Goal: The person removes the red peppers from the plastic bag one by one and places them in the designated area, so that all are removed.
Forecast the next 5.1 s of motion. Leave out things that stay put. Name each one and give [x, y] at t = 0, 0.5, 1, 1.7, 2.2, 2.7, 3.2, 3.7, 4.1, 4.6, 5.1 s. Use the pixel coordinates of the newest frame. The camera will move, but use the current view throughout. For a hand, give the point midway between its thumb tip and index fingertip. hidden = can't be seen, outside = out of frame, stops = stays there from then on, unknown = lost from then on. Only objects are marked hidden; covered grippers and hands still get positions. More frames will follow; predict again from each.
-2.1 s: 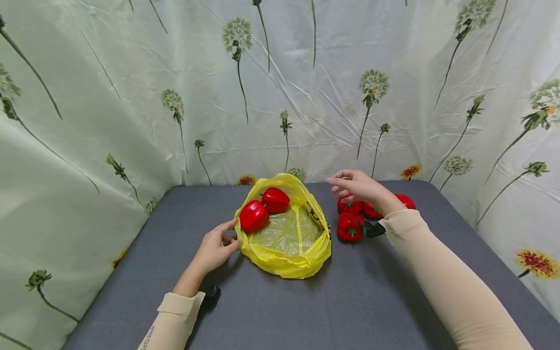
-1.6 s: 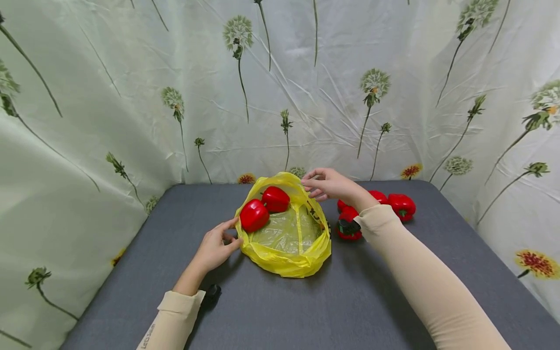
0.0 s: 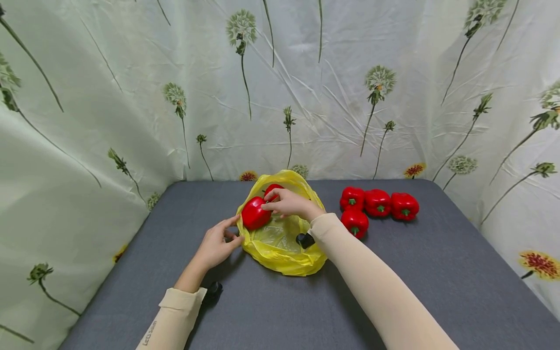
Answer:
red bell pepper: [255, 214] [257, 215] [258, 219] [259, 223] [259, 225] [260, 225] [260, 225] [264, 225] [268, 219] [285, 202] [308, 194]
right hand: [260, 206] [260, 207] [265, 212] [266, 218] [261, 217] [261, 220] [263, 221] [265, 222] [270, 215] [289, 198] [314, 190]

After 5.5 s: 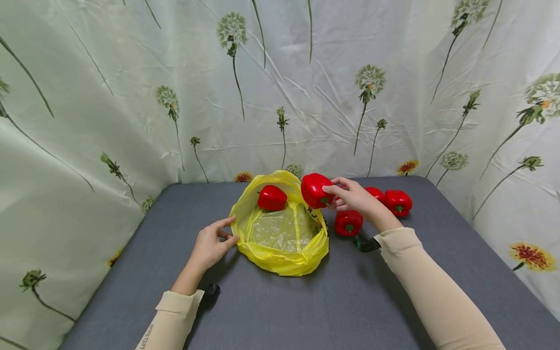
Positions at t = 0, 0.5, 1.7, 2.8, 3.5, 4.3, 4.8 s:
red bell pepper: [317, 191] [331, 193] [360, 201] [376, 207] [381, 222] stops
right hand: [323, 187] [337, 191] [368, 200] [384, 207] [389, 223] stops

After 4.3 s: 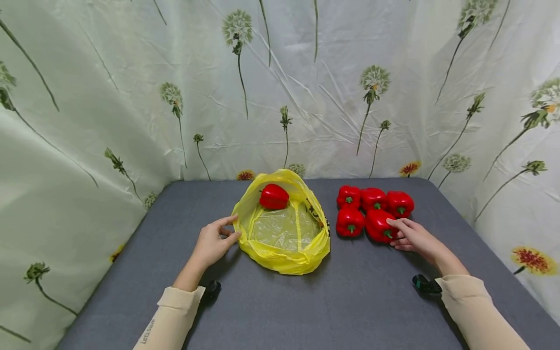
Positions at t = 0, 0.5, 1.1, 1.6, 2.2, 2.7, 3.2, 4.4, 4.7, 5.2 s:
right hand: [389, 225] [389, 228] [389, 230] [388, 229] [387, 230] [387, 231] [387, 232] [394, 224] [388, 209] [355, 197]

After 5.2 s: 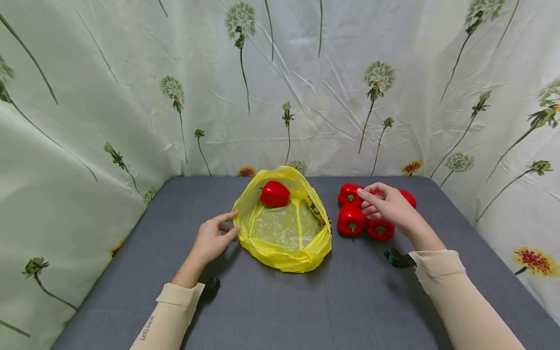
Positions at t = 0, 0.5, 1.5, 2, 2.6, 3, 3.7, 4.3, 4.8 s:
red bell pepper: [276, 193] [276, 193] [276, 193] [274, 194] [272, 194] [270, 198] [269, 197] [265, 208] [266, 213]
right hand: [357, 195] [315, 185] [278, 191] [272, 188] [267, 191] [266, 194] [266, 192] [261, 197] [260, 201]

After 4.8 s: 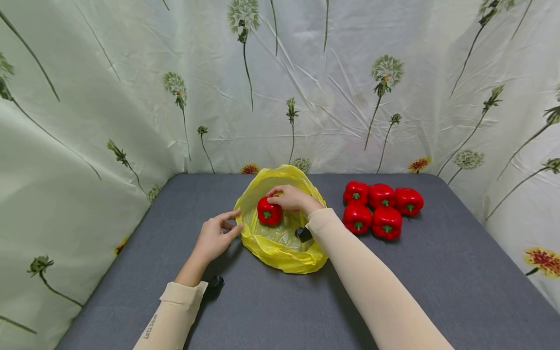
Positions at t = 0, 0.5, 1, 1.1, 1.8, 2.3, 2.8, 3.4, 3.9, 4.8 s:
red bell pepper: [270, 211] [270, 213] [270, 213] [270, 213] [271, 213] [274, 207] [277, 200] [285, 198] [300, 198] [327, 198]
right hand: [264, 199] [264, 200] [269, 205] [268, 205] [268, 205] [271, 199] [275, 193] [285, 191] [301, 189] [329, 189]

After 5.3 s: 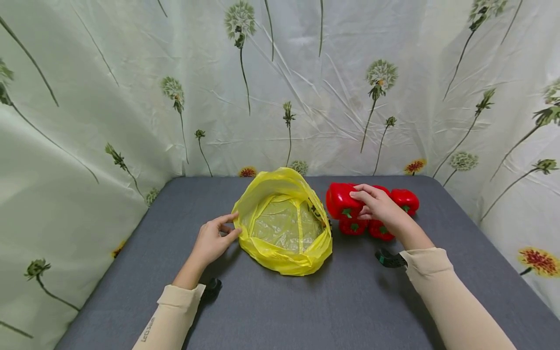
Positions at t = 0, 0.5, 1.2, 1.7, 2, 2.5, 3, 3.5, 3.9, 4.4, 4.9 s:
red bell pepper: [344, 201] [361, 204] [386, 209] [403, 211] [407, 210] [421, 217] [423, 227] [420, 229] stops
right hand: [348, 193] [366, 196] [393, 200] [411, 203] [417, 205] [430, 211] [431, 221] [424, 224] stops

